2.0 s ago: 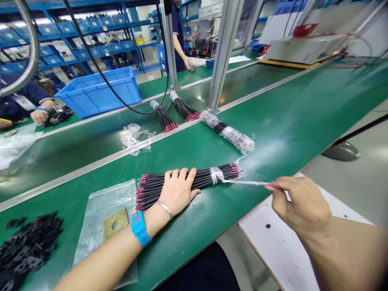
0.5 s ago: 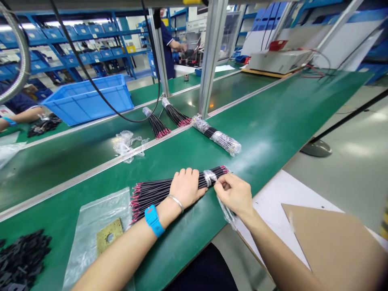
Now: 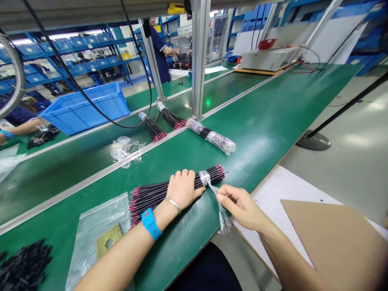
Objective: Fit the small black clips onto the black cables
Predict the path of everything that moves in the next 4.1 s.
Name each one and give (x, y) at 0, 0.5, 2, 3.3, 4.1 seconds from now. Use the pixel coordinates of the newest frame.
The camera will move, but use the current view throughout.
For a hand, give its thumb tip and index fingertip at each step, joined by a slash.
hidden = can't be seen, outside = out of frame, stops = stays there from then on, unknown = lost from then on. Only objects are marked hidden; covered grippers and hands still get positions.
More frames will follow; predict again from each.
clear plastic wrap strip: (218, 200) (212, 192) (208, 179) (208, 183) (208, 183)
left hand: (204, 188)/(193, 178) (202, 183)/(192, 177) (201, 183)/(194, 178) (100, 218)/(99, 213) (124, 242)/(129, 232)
right hand: (217, 197)/(221, 207) (209, 184)/(206, 183) (214, 179)/(213, 182) unknown

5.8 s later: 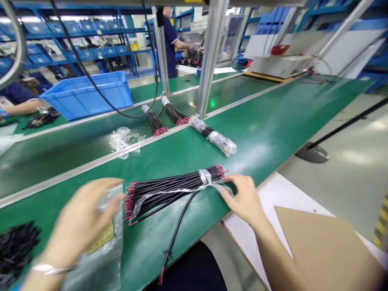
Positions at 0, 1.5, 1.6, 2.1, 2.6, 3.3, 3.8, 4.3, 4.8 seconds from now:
clear plastic wrap strip: (209, 184) (231, 185) (230, 186) (218, 184) (219, 188) (212, 185) (201, 189) stops
small black clip: hidden hidden hidden hidden hidden hidden hidden (16, 276) (99, 241)
left hand: (121, 200)/(123, 186) (239, 194)/(246, 182) (229, 201)/(237, 180) (221, 193)/(218, 193) (212, 187)/(215, 183) (206, 191)/(206, 192) outside/(161, 283) (20, 279)/(26, 266) (89, 245)/(94, 242)
right hand: (224, 188)/(227, 183) (243, 195)/(237, 194) (241, 193)/(236, 193) (229, 181)/(224, 180) (227, 187)/(221, 188) (222, 182)/(222, 184) (159, 226)/(160, 233) (143, 229)/(147, 235) (144, 237)/(142, 242)

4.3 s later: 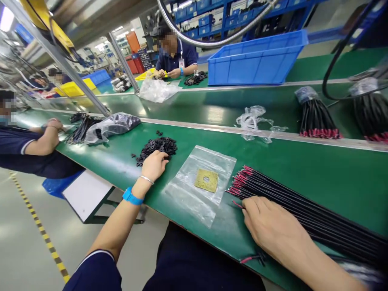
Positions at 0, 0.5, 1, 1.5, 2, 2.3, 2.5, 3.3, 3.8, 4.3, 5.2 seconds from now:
black cable with red tips: (244, 209) (245, 215) (257, 208) (260, 209) (263, 223) (266, 230) (266, 228) (267, 235) hidden hidden hidden
small black clip: (166, 158) (209, 180) (224, 183) (240, 198) (253, 220) (262, 229) (261, 228) (262, 233) hidden hidden hidden
black cable with red tips: hidden hidden hidden hidden hidden hidden hidden hidden (247, 215) (245, 223) (256, 212)
small black clip: hidden hidden hidden hidden hidden hidden hidden hidden hidden (165, 159) (228, 196)
left hand: (167, 161)/(169, 157) (203, 177)/(205, 178) (222, 181)/(220, 186) (237, 198)/(233, 203) (264, 235)/(254, 216) (276, 242)/(268, 224) (274, 237)/(268, 223) (252, 234)/(264, 236) (227, 236)/(233, 226) (166, 159)/(167, 160) (222, 190)/(222, 197)
right hand: (250, 209)/(249, 217) (251, 217)/(242, 217) (266, 214)/(258, 211) (272, 217)/(262, 211) (274, 230)/(266, 228) (274, 229)/(278, 244) (274, 227)/(277, 243) (270, 233)/(270, 244) (250, 218)/(250, 219) (247, 224)/(245, 220) (260, 216)/(254, 211)

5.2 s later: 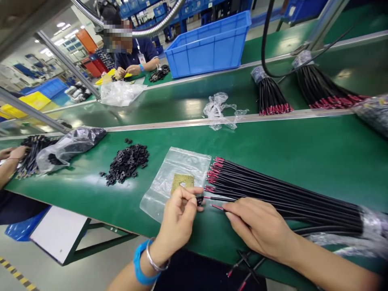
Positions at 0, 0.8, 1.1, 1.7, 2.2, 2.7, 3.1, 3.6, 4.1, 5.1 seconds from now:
black cable with red tips: (227, 210) (232, 221) (235, 227) (245, 228) (244, 227) (244, 230) (272, 287) hidden hidden hidden
small black clip: (199, 200) (225, 220) (231, 226) (241, 227) (237, 228) (238, 231) outside hidden hidden hidden
black cable with red tips: hidden hidden hidden (229, 201) (229, 201) (229, 201) (229, 201) (219, 223) (218, 223) (219, 210)
small black clip: hidden hidden hidden hidden hidden hidden hidden hidden (136, 181) (196, 199)
left hand: (193, 195)/(194, 203) (225, 227)/(218, 213) (231, 232)/(231, 227) (247, 236)/(239, 227) (232, 233)/(225, 219) (228, 238)/(229, 225) outside (138, 180)/(139, 175) (137, 183)/(138, 179) (190, 198)/(185, 192)
right hand: (231, 214)/(224, 211) (241, 224)/(238, 225) (239, 226)/(242, 231) (248, 226)/(256, 240) (247, 227)/(251, 239) (246, 231)/(242, 240) (230, 210)/(223, 205) (224, 224)/(219, 215) (223, 225)/(215, 211) (229, 216)/(222, 213)

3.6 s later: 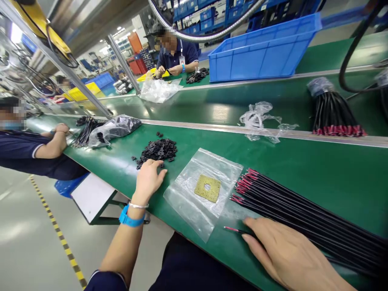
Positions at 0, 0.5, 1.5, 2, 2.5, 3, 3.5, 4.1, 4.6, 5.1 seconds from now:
black cable with red tips: (244, 232) (242, 232) (248, 220) (247, 226) (252, 238) (258, 246) (263, 245) (263, 248) (277, 280) hidden
small black clip: hidden (163, 170) (224, 202) (240, 221) (247, 235) (256, 244) (260, 243) (259, 245) hidden hidden
left hand: (166, 170)/(167, 165) (164, 172)/(165, 169) (218, 198)/(212, 191) (231, 229)/(231, 213) (242, 248)/(248, 227) (267, 256)/(264, 242) (271, 253)/(265, 238) (243, 246)/(247, 222) (257, 279)/(269, 275) (234, 265)/(242, 258)
right hand: (253, 235)/(247, 225) (250, 236)/(242, 220) (261, 228)/(253, 223) (264, 234)/(253, 228) (270, 245)/(260, 239) (272, 246)/(270, 259) (264, 240)/(271, 258) (262, 247)/(267, 255) (260, 237)/(254, 234) (258, 224)/(256, 227)

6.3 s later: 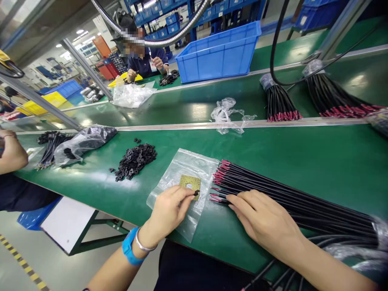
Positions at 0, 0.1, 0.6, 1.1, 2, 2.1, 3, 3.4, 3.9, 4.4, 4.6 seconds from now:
black cable with red tips: (228, 202) (229, 204) (232, 208) (231, 212) (245, 223) (246, 224) hidden hidden hidden hidden hidden
small black clip: (196, 192) (197, 194) (210, 200) (219, 209) (242, 223) (242, 224) hidden hidden hidden hidden hidden
small black clip: hidden hidden hidden hidden hidden hidden hidden (137, 174) (150, 174) (195, 191) (200, 194)
left hand: (191, 197)/(195, 195) (194, 197)/(196, 196) (208, 199)/(206, 207) (227, 221)/(214, 201) (256, 231)/(245, 223) (254, 234)/(243, 223) (162, 184)/(165, 181) (139, 176)/(141, 175) (151, 175)/(150, 172) (194, 195)/(196, 196) (197, 193)/(196, 198)
right hand: (239, 203)/(230, 200) (238, 207)/(229, 201) (243, 212)/(235, 209) (244, 216)/(235, 214) (244, 223)/(257, 228) (243, 223)/(257, 227) (231, 214)/(237, 223) (234, 215)/(227, 212) (233, 215)/(227, 216) (235, 216)/(227, 213) (237, 215)/(232, 214)

